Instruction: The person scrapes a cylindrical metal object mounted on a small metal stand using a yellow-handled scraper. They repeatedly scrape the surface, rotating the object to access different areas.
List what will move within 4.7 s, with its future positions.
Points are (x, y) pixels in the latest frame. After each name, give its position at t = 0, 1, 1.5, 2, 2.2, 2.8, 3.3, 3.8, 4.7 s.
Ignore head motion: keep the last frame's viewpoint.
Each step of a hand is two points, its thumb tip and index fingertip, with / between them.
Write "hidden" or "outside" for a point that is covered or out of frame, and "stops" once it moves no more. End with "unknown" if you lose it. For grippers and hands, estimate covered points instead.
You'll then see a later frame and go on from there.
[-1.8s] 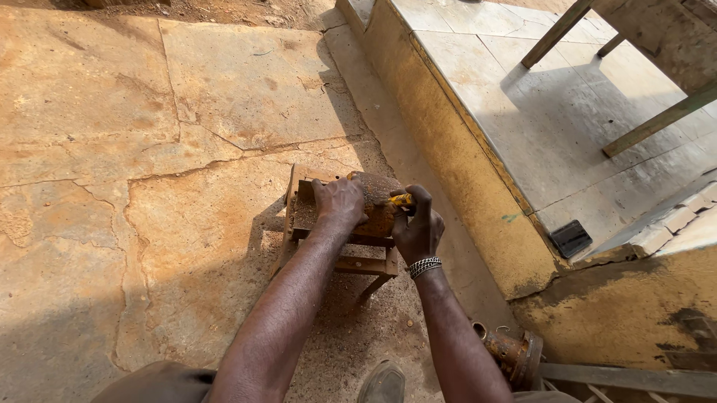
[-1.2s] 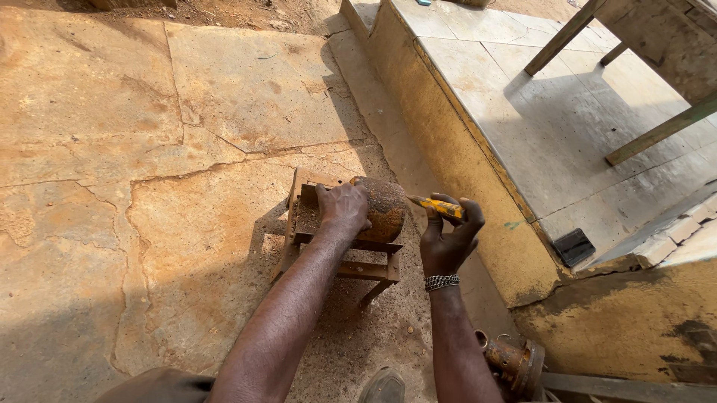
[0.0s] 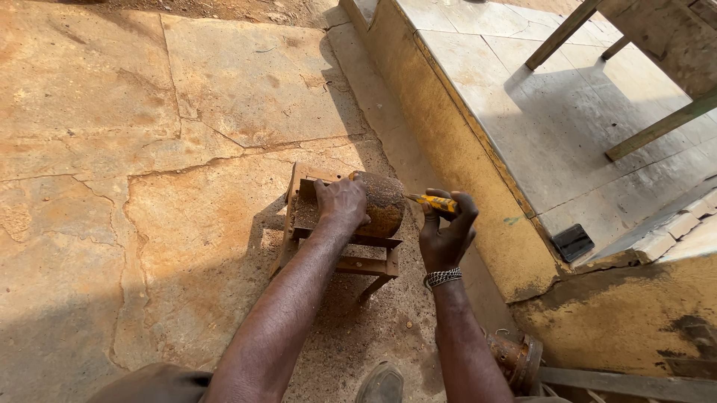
yellow-handled scraper: (431, 201) (429, 197) (421, 194) (409, 193) (417, 197) (383, 202) (374, 203) (376, 198) (385, 208)
left hand: (362, 202)/(349, 178) (364, 213)/(347, 187) (362, 211)/(353, 175) (362, 206)/(353, 177) (363, 208)/(353, 180) (355, 204)/(349, 183) (366, 214)/(355, 173) (370, 219)/(356, 174) (363, 216)/(350, 190)
right hand: (421, 197)/(444, 191) (417, 187)/(440, 179) (414, 188)/(437, 180) (407, 188)/(428, 179) (403, 191)/(423, 181) (387, 208)/(402, 197) (381, 207)/(395, 199) (379, 203)/(394, 193) (389, 207)/(408, 201)

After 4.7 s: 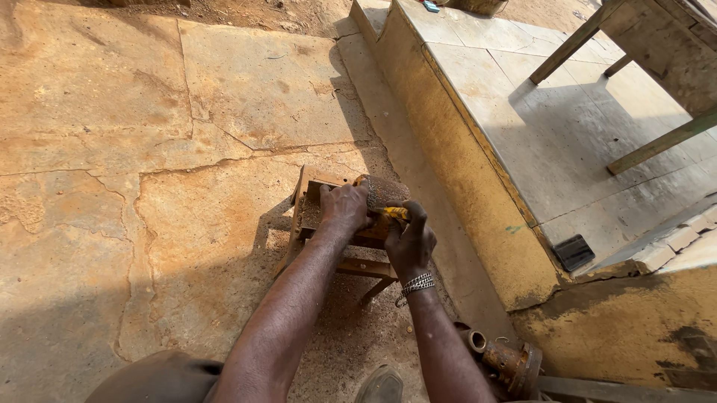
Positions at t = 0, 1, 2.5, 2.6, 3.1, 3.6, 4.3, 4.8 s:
yellow-handled scraper: (392, 212) (393, 206) (421, 207) (437, 221) (435, 219) (433, 217) (442, 220) (431, 214)
left hand: (369, 219)/(357, 193) (373, 219)/(359, 194) (374, 222)/(358, 186) (374, 220)/(360, 182) (375, 218)/(362, 176) (374, 221)/(360, 181) (372, 214)/(358, 178) (371, 219)/(357, 184)
right hand: (397, 211)/(416, 205) (396, 210)/(412, 200) (416, 211)/(437, 204) (419, 210)/(441, 204) (426, 209)/(448, 205) (429, 212)/(453, 208) (429, 207)/(451, 206) (422, 206)/(444, 203)

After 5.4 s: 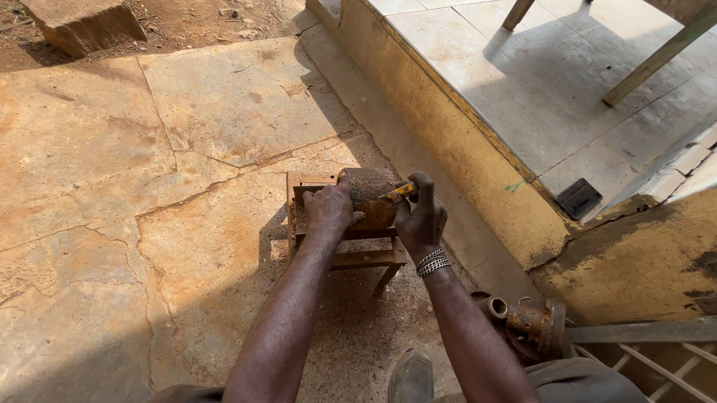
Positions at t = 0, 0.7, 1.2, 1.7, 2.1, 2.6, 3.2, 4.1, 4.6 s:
yellow-handled scraper: (400, 191) (386, 191) (384, 192) (382, 192) (406, 160) (409, 163) (398, 168) (401, 163) (388, 170)
rusty metal cylinder: (369, 197) (364, 197) (365, 197) (365, 199) (367, 199) (368, 200) (359, 193) (346, 204) (358, 205)
left hand: (365, 216)/(340, 183) (358, 217)/(339, 176) (346, 212)/(338, 174) (344, 209)/(339, 175) (347, 213)/(339, 175) (345, 212)/(338, 176) (352, 198)/(308, 171) (321, 177)/(307, 176) (333, 181)/(317, 179)
right hand: (400, 196)/(417, 183) (389, 191)/(407, 182) (386, 190)/(402, 181) (382, 191)/(397, 178) (410, 149)/(426, 139) (407, 155)/(424, 141) (390, 172)/(412, 148) (390, 163)/(425, 139) (380, 172)/(404, 144)

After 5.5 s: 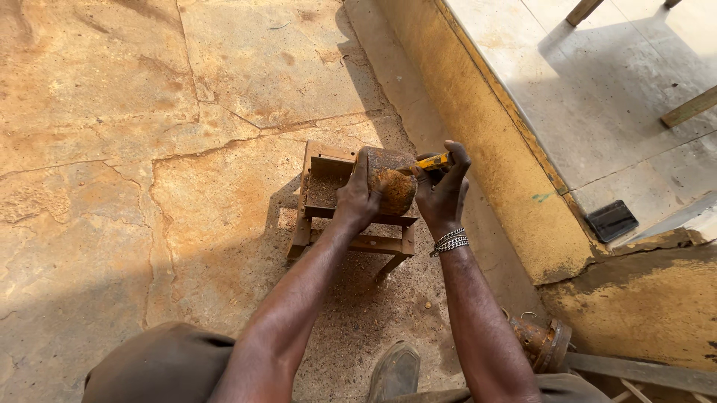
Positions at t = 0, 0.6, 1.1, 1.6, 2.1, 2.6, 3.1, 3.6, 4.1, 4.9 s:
yellow-handled scraper: (427, 163) (394, 156) (394, 154) (392, 152) (393, 150) (406, 152) (418, 149) (420, 146) (413, 148) (445, 153)
left hand: (382, 178)/(359, 147) (381, 201)/(363, 171) (387, 201)/(365, 174) (386, 197)/(368, 176) (392, 201)/(366, 169) (377, 193)/(364, 163) (385, 198)/(363, 161) (380, 195)/(361, 161) (383, 199)/(362, 161) (384, 192)/(362, 160)
right hand: (416, 161)/(448, 142) (395, 152)/(409, 136) (395, 150)/(409, 134) (396, 156)/(407, 135) (398, 153)/(411, 133) (408, 155)/(424, 138) (416, 152)/(436, 135) (419, 146)/(436, 128) (412, 149)/(432, 131) (434, 148)/(453, 139)

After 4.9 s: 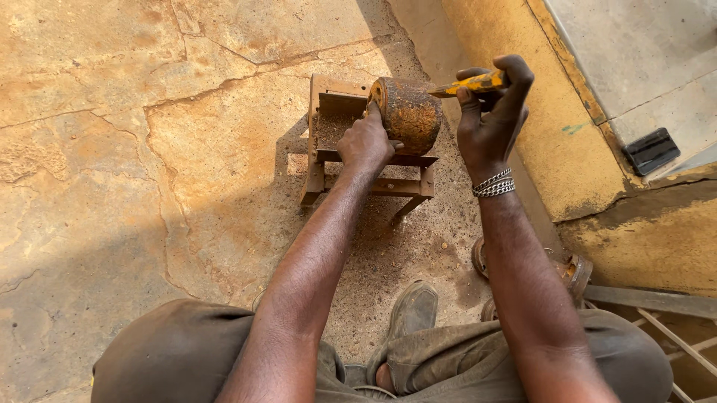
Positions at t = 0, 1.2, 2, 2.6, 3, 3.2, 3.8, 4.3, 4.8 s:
yellow-handled scraper: (470, 84) (481, 74) (471, 82) (457, 82) (447, 86) (417, 89) (402, 107) (394, 71) hidden
rusty metal cylinder: (406, 115) (408, 114) (407, 116) (402, 114) (398, 116) (380, 106) (406, 113) stops
left hand: (393, 136)/(367, 100) (384, 137)/(367, 103) (380, 134)/(367, 104) (386, 132)/(363, 104) (388, 131)/(364, 89) (413, 170)/(395, 159) (404, 116)/(413, 88) (414, 77)/(422, 64) (420, 98)/(441, 69)
right hand: (456, 78)/(482, 64) (468, 72)/(495, 52) (465, 66)/(493, 49) (454, 79)/(481, 58) (439, 91)/(465, 63) (420, 93)/(441, 64) (404, 104)/(409, 92) (464, 297)/(448, 225) (466, 295)/(429, 224)

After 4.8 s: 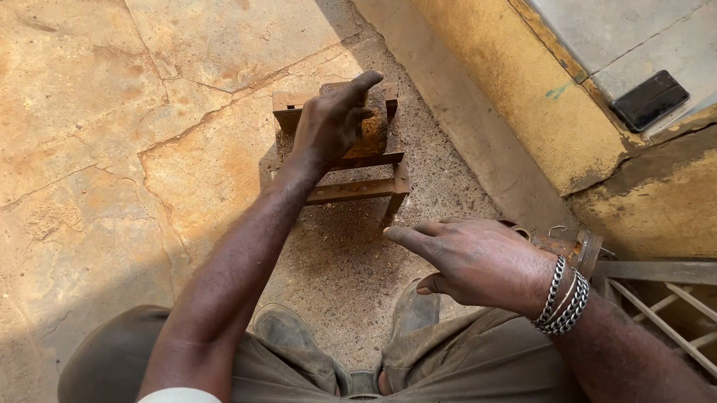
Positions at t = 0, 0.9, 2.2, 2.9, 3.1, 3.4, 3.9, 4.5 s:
yellow-handled scraper: hidden hidden (342, 85) (338, 69) (337, 64) (337, 63) (329, 72) hidden
left hand: (376, 101)/(383, 71) (363, 83)/(359, 49) (342, 85)/(345, 61) (337, 75)/(344, 50) (336, 72)/(340, 48) (342, 68)/(343, 42) (337, 65)/(341, 39) (346, 74)/(349, 47)
right hand: (424, 290)/(381, 224) (414, 286)/(382, 227) (421, 277)/(391, 214) (420, 278)/(394, 214) (429, 267)/(398, 207) (424, 279)/(396, 210) (423, 282)/(388, 213) (417, 274)/(384, 209)

